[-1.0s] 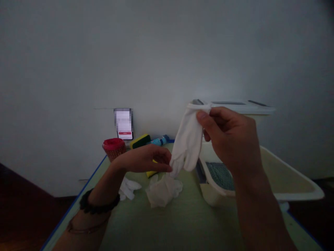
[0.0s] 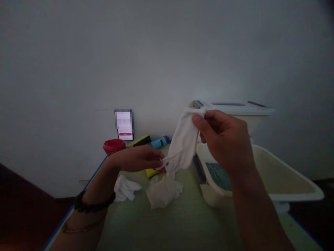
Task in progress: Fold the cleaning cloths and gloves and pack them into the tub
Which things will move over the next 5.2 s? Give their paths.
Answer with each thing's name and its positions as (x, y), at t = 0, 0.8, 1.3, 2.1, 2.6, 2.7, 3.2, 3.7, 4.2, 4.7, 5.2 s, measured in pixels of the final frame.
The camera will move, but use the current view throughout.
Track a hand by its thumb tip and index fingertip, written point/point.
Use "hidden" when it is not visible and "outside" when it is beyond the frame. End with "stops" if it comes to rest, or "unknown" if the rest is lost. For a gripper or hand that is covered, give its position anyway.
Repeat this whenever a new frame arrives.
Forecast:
white cotton glove: (183, 141) (186, 138) (184, 141) (175, 145) (177, 143) (179, 142) (183, 139) (186, 139) (182, 139) (172, 150) (168, 155)
left hand: (165, 168)/(166, 174) (161, 154)/(166, 161) (161, 166)/(160, 164) (161, 167)/(165, 170) (161, 170)/(166, 169) (161, 167)/(167, 165) (162, 159)/(167, 165) (160, 175)/(163, 176) (160, 174)/(169, 169) (174, 162)/(176, 163) (176, 161)/(171, 163)
right hand: (195, 118)/(194, 126) (199, 116)/(200, 124) (196, 119)/(196, 126) (186, 123)/(188, 130) (189, 122)/(191, 129) (191, 120)/(193, 127) (198, 116)/(201, 125) (203, 113)/(202, 122) (196, 116)/(196, 124) (176, 133)/(175, 134) (174, 135)/(172, 135)

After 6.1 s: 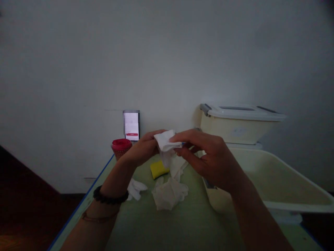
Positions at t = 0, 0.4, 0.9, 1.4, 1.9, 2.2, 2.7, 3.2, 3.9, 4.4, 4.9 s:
white cotton glove: (166, 143) (162, 141) (162, 138) (160, 137) (160, 137) (164, 141) (173, 147) (179, 140) (177, 137) (177, 133) (180, 131)
left hand: (169, 142)/(175, 138) (162, 131)/(171, 126) (159, 130)/(171, 124) (150, 136)/(167, 116) (162, 125)/(172, 121) (167, 128)/(177, 123) (176, 137)/(189, 127) (176, 141)/(178, 128) (174, 138)/(176, 134) (175, 142)/(176, 126) (174, 137)/(172, 126)
right hand: (180, 150)/(171, 142) (178, 154)/(168, 150) (180, 149)/(173, 145) (177, 152)/(168, 149) (174, 159)/(162, 152) (175, 148)/(175, 149) (176, 144)/(175, 143) (184, 133)/(183, 134) (183, 138)/(179, 128) (185, 142)/(181, 125) (185, 139)/(180, 125)

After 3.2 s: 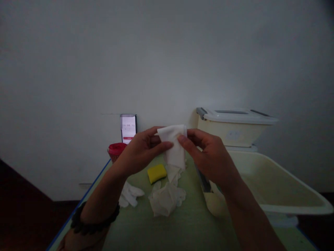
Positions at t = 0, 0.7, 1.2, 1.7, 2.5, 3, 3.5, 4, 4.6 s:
white cotton glove: (174, 145) (172, 142) (173, 139) (176, 136) (177, 133) (199, 132) (245, 148) (251, 165) (244, 178)
open cream plastic tub: (259, 184) (259, 184) (259, 184) (259, 184) (259, 184) (259, 184) (259, 184) (259, 189) (254, 195)
left hand: (172, 146)/(174, 133) (169, 144)/(172, 139) (170, 147)/(171, 131) (169, 142)/(168, 132) (173, 147)/(171, 129) (187, 142)/(175, 122) (212, 154)/(204, 145) (214, 156)/(216, 150) (213, 156)/(215, 149)
right hand: (179, 139)/(178, 139) (178, 143)/(174, 133) (180, 147)/(176, 131) (180, 144)/(176, 130) (183, 140)/(181, 125) (196, 137)/(195, 125) (240, 150)/(234, 143) (249, 165)/(241, 159) (240, 177)/(233, 173)

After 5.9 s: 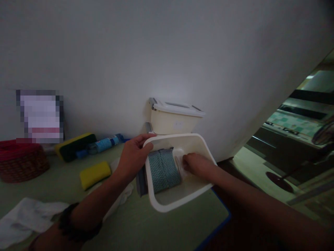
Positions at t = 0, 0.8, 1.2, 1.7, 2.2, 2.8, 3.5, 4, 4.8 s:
white cotton glove: (179, 160) (190, 172) stops
white cotton glove: (30, 218) (30, 218) (30, 218) (30, 218) (39, 229) (66, 203) (95, 176) (108, 177) (105, 194)
translucent latex glove: (121, 197) (121, 197) (121, 197) (121, 197) (108, 189) (102, 190) (105, 200) (105, 200) hidden
open cream plastic tub: (181, 171) (185, 171) (190, 168) stops
left hand: (153, 145)/(157, 138) (157, 146)/(158, 138) (147, 143)/(147, 136) (83, 183)/(88, 178) (50, 206)/(41, 216) (60, 172)/(62, 179) (80, 181)/(72, 175) (95, 195)/(93, 177) (94, 206)/(97, 193)
right hand: (187, 166)/(186, 166) (186, 162)/(188, 165) (174, 152)/(173, 157) (106, 198)/(104, 192) (117, 181)/(118, 175) (113, 190)/(111, 171) (97, 212)/(99, 189) (118, 183)/(114, 189) (109, 196)/(107, 201)

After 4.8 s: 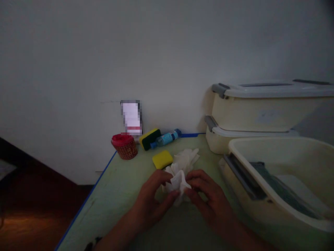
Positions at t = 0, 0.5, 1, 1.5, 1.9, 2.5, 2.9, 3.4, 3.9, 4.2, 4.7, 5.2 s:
white cotton glove: (178, 184) (169, 195) (175, 188) (182, 187) (175, 190) (178, 206) (179, 211) (181, 214) (182, 215) (181, 215) (179, 213) (179, 211)
left hand: (174, 194)/(176, 184) (162, 171)/(158, 171) (162, 173)/(158, 163) (167, 172)/(166, 168) (163, 168)/(160, 165) (171, 179)/(166, 176) (174, 186)/(171, 183) (175, 193)/(178, 192) (177, 192)/(179, 190) (175, 190)/(175, 189) (172, 184)/(165, 190) (164, 174)/(153, 185)
right hand: (187, 190)/(185, 194) (195, 177)/(183, 184) (185, 194)/(184, 193) (190, 188)/(183, 178) (187, 192)/(179, 179) (188, 190)/(178, 186) (186, 193)/(186, 176) (189, 193)/(184, 185) (189, 193)/(187, 189) (188, 195)/(187, 191) (193, 196)/(196, 202) (196, 180)/(200, 191)

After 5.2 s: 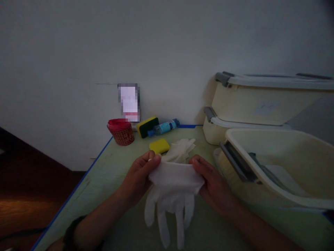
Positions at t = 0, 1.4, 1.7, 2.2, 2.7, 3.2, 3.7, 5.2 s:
white cotton glove: (174, 192) (177, 193) (168, 189) (168, 190) (172, 190) (164, 191) (174, 173) (166, 162)
left hand: (162, 157)/(149, 167) (155, 165)/(149, 173) (157, 171)/(155, 169) (160, 169)/(153, 174) (161, 170)/(158, 171) (160, 160)/(155, 163) (149, 146)/(145, 150) (147, 142)/(143, 142)
right hand: (193, 163)/(195, 174) (189, 165)/(191, 175) (189, 165)/(191, 177) (189, 163)/(189, 174) (187, 166)/(186, 169) (179, 179)/(175, 161) unknown

